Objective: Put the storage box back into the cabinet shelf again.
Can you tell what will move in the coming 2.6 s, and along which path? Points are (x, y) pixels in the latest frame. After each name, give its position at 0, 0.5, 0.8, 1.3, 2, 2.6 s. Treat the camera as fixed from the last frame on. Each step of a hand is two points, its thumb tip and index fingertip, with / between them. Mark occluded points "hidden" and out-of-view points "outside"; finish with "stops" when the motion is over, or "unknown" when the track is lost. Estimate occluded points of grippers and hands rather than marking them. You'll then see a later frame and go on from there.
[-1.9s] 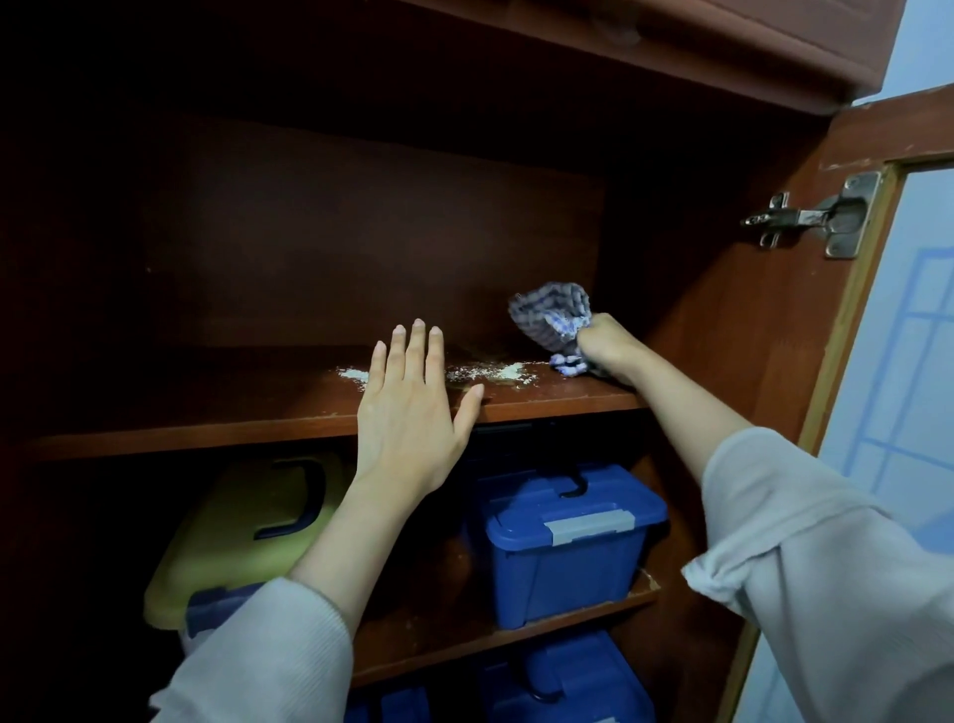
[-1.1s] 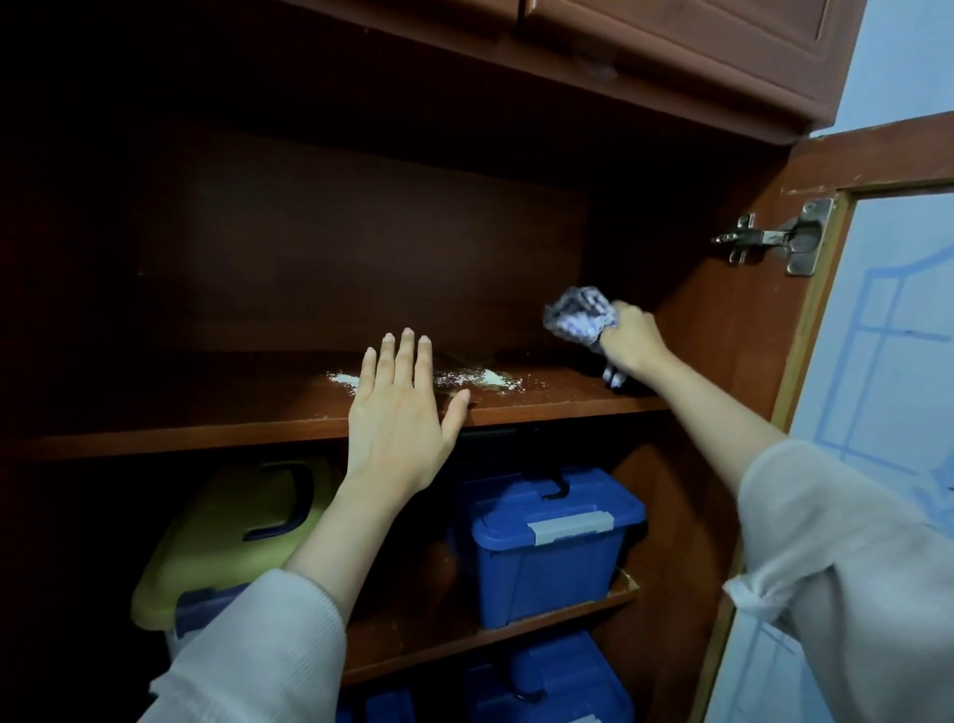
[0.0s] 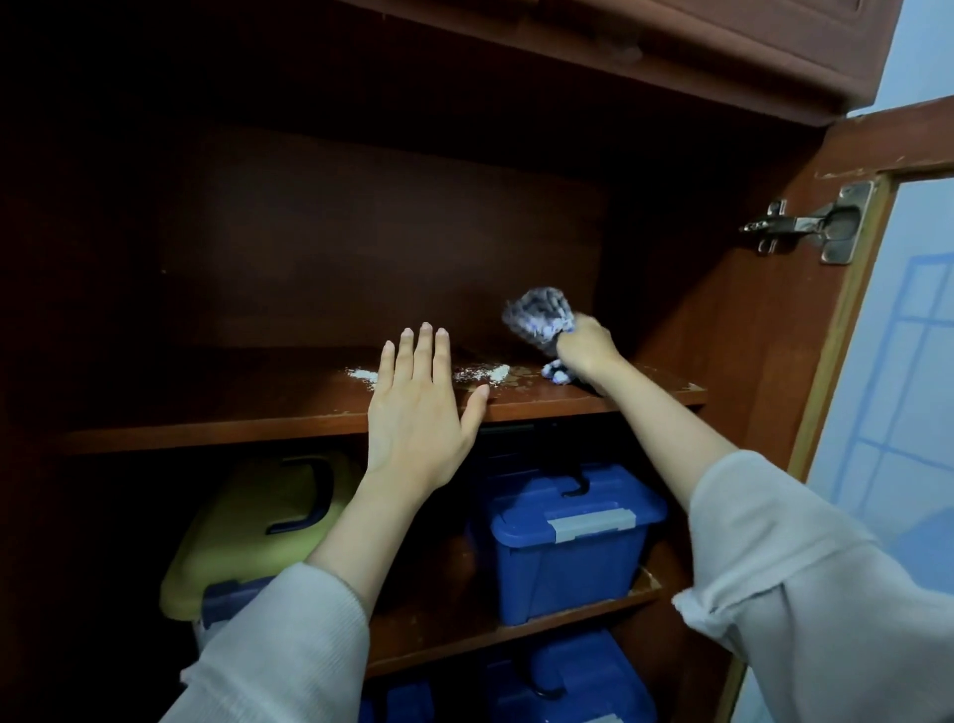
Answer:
blue and white checked cloth: (543, 325) (495, 327) (514, 298) (543, 287) (364, 462) (325, 722)
white grains: (465, 374) (467, 374) (446, 389) stops
left hand: (488, 371)/(438, 313) (488, 379)/(432, 315) (415, 400)/(345, 326) (399, 418)/(346, 348) outside/(238, 650) outside
right hand: (571, 335)/(552, 331) (518, 341)/(496, 340) (549, 320)/(522, 304) (559, 322)/(546, 290) (379, 465)/(351, 460) (342, 700)/(316, 697)

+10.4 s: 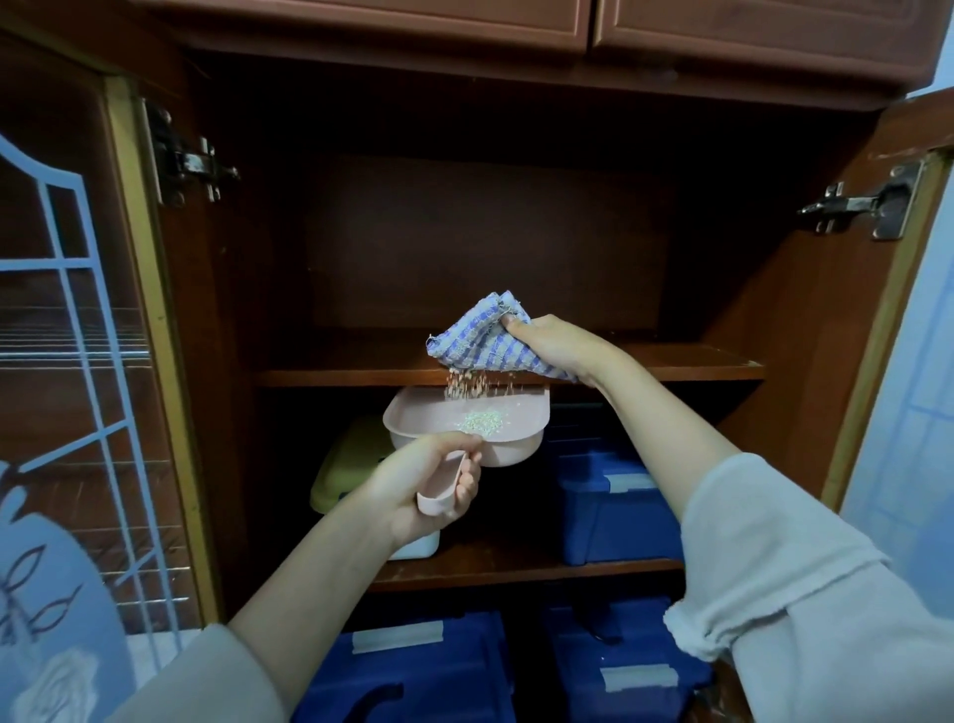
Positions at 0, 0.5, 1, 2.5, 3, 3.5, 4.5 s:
blue and white checked cloth: (483, 338) (474, 334) (465, 330) (580, 292) (505, 308) (439, 321) (430, 333)
pink dustpan: (467, 426) (469, 427) (457, 427) (444, 426) (448, 425) (424, 433) (444, 429)
white grains: (477, 405) (483, 421) (469, 422) (458, 424) (454, 424) (429, 433) (453, 426)
left hand: (489, 441)/(480, 456) (487, 445)/(475, 461) (476, 444)/(463, 460) (456, 442)/(445, 461) (460, 449)/(448, 462) (439, 454)/(429, 473) (463, 446)/(457, 463)

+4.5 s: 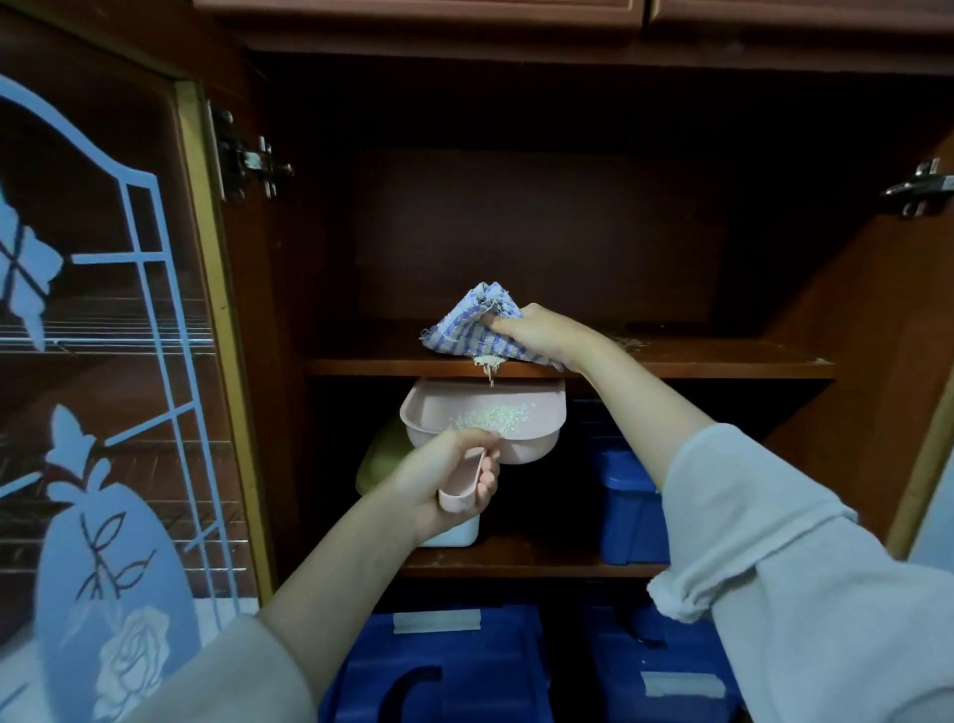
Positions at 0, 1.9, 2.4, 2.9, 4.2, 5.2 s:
blue and white checked cloth: (473, 325) (519, 305) (747, 276) (694, 321) (461, 318) (612, 390)
pink dustpan: (484, 420) (488, 419) (539, 431) (534, 433) (445, 432) (516, 498)
white grains: (493, 417) (504, 413) (551, 432) (547, 436) (455, 432) (525, 498)
left hand: (503, 438)/(497, 454) (510, 435)/(502, 452) (555, 448)/(543, 467) (544, 444)/(533, 459) (467, 451)/(459, 468) (546, 533)/(538, 563)
right hand: (473, 311)/(514, 337) (525, 279)/(517, 316) (762, 243)/(756, 271) (686, 322)/(717, 331) (465, 294)/(476, 340) (645, 333)/(603, 360)

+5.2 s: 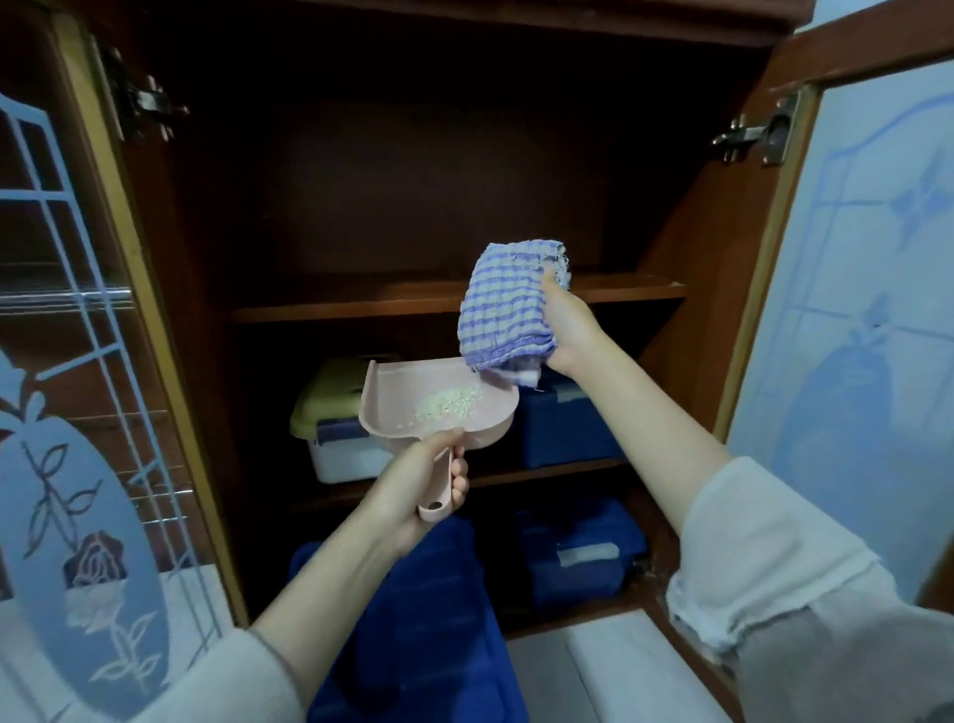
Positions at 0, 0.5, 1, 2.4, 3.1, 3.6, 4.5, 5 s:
blue and white checked cloth: (510, 309) (646, 506) (678, 618) (642, 716) (651, 709) stops
pink dustpan: (438, 405) (550, 534) (585, 626) (554, 696) outside outside outside outside
white grains: (446, 404) (560, 537) (599, 632) (560, 707) outside outside outside outside
left hand: (466, 431)/(459, 451) (585, 564)/(596, 587) (620, 665)/(644, 707) outside outside outside outside outside
right hand: (537, 263)/(505, 291) (657, 476)/(631, 480) (686, 592)/(658, 592) outside outside outside outside outside

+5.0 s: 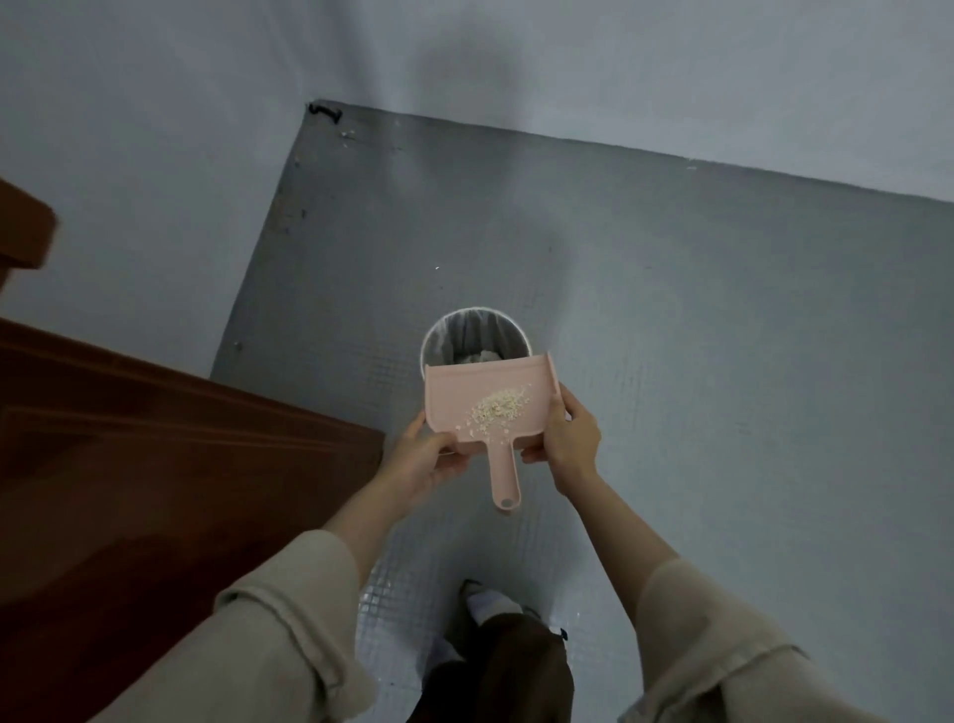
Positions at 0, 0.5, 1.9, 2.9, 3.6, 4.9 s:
pink dustpan: (492, 401) (473, 388) (499, 347) hidden hidden outside
white grains: (496, 408) (471, 359) hidden hidden hidden hidden
left hand: (460, 440)/(448, 407) (441, 386)/(445, 385) (454, 395)/(431, 347) unknown
right hand: (553, 390)/(540, 387) (527, 366)/(515, 377) (570, 349)/(554, 341) unknown

